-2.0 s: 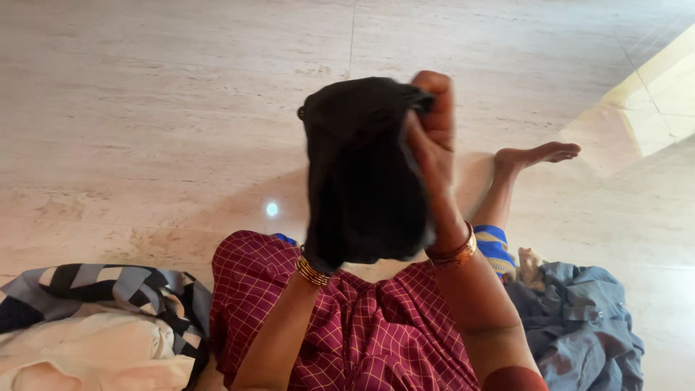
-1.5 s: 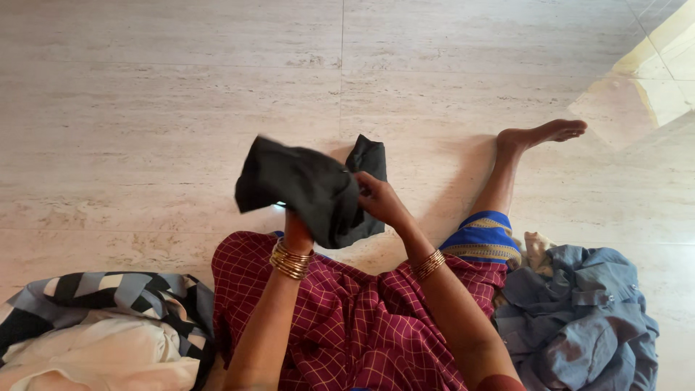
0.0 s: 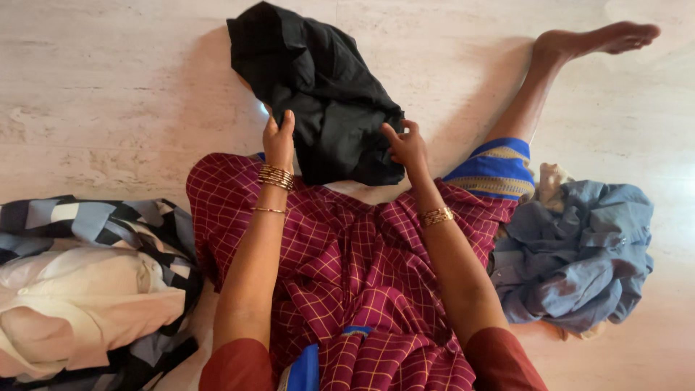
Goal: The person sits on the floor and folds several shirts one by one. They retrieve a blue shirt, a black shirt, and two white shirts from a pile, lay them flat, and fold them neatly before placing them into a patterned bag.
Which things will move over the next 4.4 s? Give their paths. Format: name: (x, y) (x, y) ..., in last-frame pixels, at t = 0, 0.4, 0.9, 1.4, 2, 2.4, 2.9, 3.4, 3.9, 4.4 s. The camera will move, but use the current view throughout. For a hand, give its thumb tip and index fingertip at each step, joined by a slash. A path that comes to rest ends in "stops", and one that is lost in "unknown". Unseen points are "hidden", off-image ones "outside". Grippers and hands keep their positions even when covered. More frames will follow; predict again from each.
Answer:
black shirt: (320, 98) (342, 109) (444, 127) outside (580, 257) (630, 253) stops
cream button-up shirt: (81, 310) (81, 310) (81, 310) (81, 310) (81, 310) (81, 310) (138, 302) (131, 312) (253, 69) (542, 89)
left hand: (296, 115)/(288, 115) (216, 109)/(220, 106) (533, 245)/(541, 198) outside (561, 249)/(565, 227) (423, 187)/(420, 181) (96, 352)/outside (92, 356)/(70, 343) (52, 294)/outside (474, 171)/(459, 110)
right hand: (385, 132)/(400, 130) (463, 98)/(451, 95) (502, 157)/(535, 140) outside (598, 226)/(613, 226) (418, 182)/(414, 169) (184, 321)/(174, 304) (181, 307)/(178, 295) (468, 160)/(427, 86) outside

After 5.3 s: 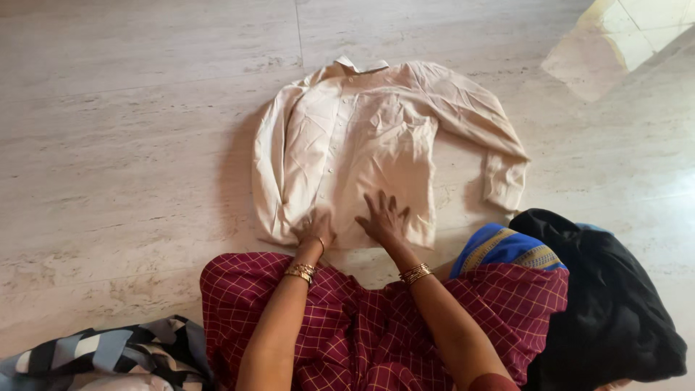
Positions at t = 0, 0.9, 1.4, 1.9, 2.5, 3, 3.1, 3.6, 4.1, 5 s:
cream button-up shirt: (364, 152) (361, 149) (378, 155) (370, 153) (367, 153) (368, 153) (367, 154) (368, 155) (368, 157) (366, 164)
left hand: (336, 236)/(328, 212) (342, 234)/(338, 235) (370, 227)/(360, 227) (359, 228)/(353, 230) stops
right hand: (354, 218)/(365, 193) (382, 245)/(392, 242) (376, 261)/(378, 262) (360, 225)/(363, 222) (360, 228)/(365, 230) (358, 229)/(363, 229) (357, 230)/(361, 229) (357, 233)/(362, 231) (357, 229)/(356, 223) (359, 225)/(363, 224)

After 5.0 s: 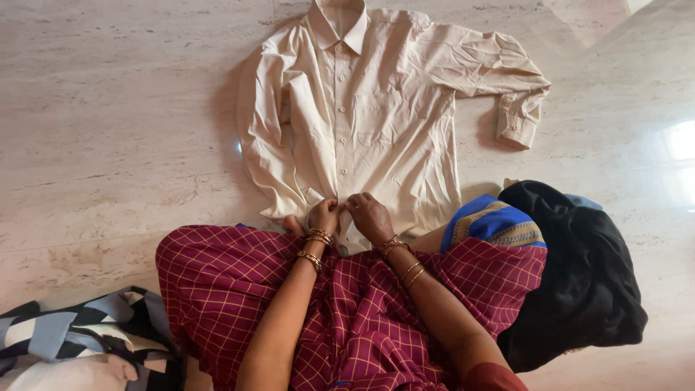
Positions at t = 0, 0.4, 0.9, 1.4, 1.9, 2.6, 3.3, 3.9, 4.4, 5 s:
cream button-up shirt: (361, 133) (360, 134) (361, 133) (359, 133) (359, 134) (359, 137) (357, 140) (358, 144) stops
left hand: (343, 206)/(338, 205) (343, 207)/(338, 207) (342, 208)/(337, 208) (341, 208)/(338, 206) (341, 209)/(341, 207) (341, 179)/(334, 172) (342, 204)/(337, 203) stops
right hand: (348, 204)/(351, 202) (347, 210)/(354, 209) (346, 209)/(353, 212) (346, 210)/(351, 208) (345, 210)/(348, 209) (348, 221)/(348, 215) (344, 202)/(350, 200) (345, 205)/(352, 206) stops

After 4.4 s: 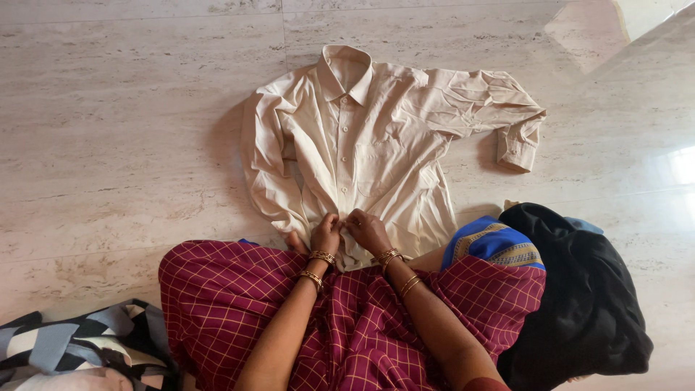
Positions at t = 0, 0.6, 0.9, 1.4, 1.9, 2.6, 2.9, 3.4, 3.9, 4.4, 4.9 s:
cream button-up shirt: (362, 164) (362, 165) (363, 164) (361, 167) (357, 172) (360, 176) (360, 176) (359, 177) (358, 177) (356, 178) (353, 180)
left hand: (341, 221)/(338, 218) (342, 222)/(339, 220) (342, 221)/(340, 221) (344, 205)/(337, 205) (340, 213)/(338, 215) (341, 220)/(340, 220) (341, 219)/(339, 219) (340, 221)/(336, 219) (340, 225)/(337, 222) (342, 226)/(337, 222) (299, 219)/(297, 224)
right hand: (345, 224)/(349, 221) (347, 225)/(349, 222) (346, 226)/(351, 218) (347, 237)/(353, 234) (345, 220)/(349, 216) (346, 221)/(349, 217) (347, 221)/(351, 221) (347, 226)/(348, 223) (347, 225)/(349, 221) (357, 216)/(358, 203) (362, 229)/(364, 212)

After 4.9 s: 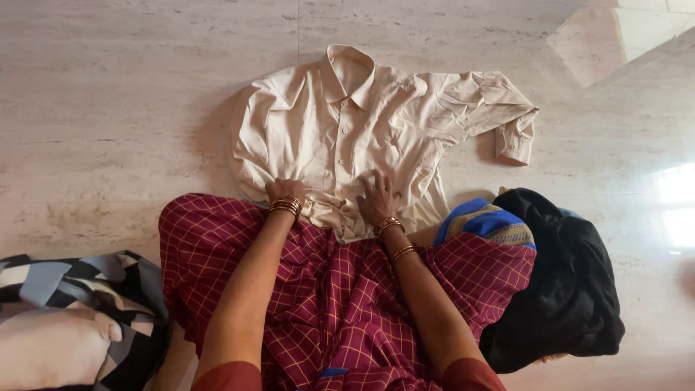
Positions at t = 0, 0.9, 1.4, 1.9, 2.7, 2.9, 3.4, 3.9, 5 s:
cream button-up shirt: (353, 152) (349, 176) (348, 168) (348, 167) (347, 171) (346, 173) (346, 175) (347, 178) (348, 166)
left hand: (299, 187)/(296, 193) (330, 207)/(327, 208) (336, 197)/(329, 197) (337, 199)/(330, 196) (332, 201)/(330, 203) (332, 203)/(330, 201) (331, 205)/(328, 205) (330, 206)/(328, 204) (332, 185)/(326, 187)
right hand: (359, 199)/(362, 183) (347, 233)/(355, 237) (350, 192)/(348, 188) (341, 197)/(343, 197) (337, 202)/(342, 203) (337, 204)/(340, 202) (334, 207)/(339, 205) (336, 208)/(341, 208) (338, 187)/(338, 185)

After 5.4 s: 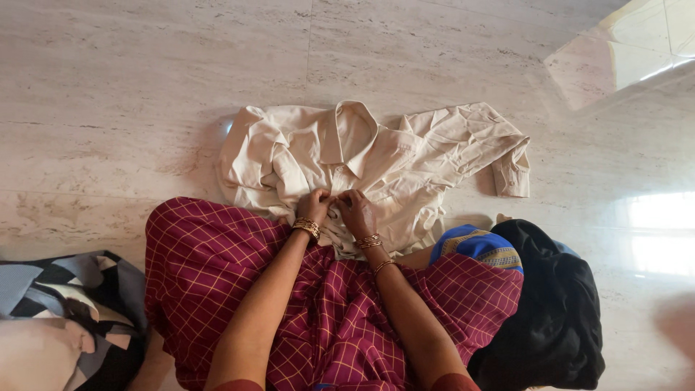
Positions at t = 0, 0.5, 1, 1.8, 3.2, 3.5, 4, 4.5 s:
cream button-up shirt: (354, 177) (354, 174) (353, 175) (355, 172) (364, 195) stops
left hand: (334, 197)/(328, 196) (331, 195)/(328, 196) (331, 196)/(326, 196) (336, 177)/(329, 174) (335, 208)/(332, 209) stops
right hand: (338, 200)/(343, 197) (337, 196)/(341, 196) (335, 199)/(340, 194) (337, 196)/(341, 194) (341, 211)/(345, 211) (340, 214)/(343, 216) (337, 214)/(334, 220) (339, 217)/(342, 215)

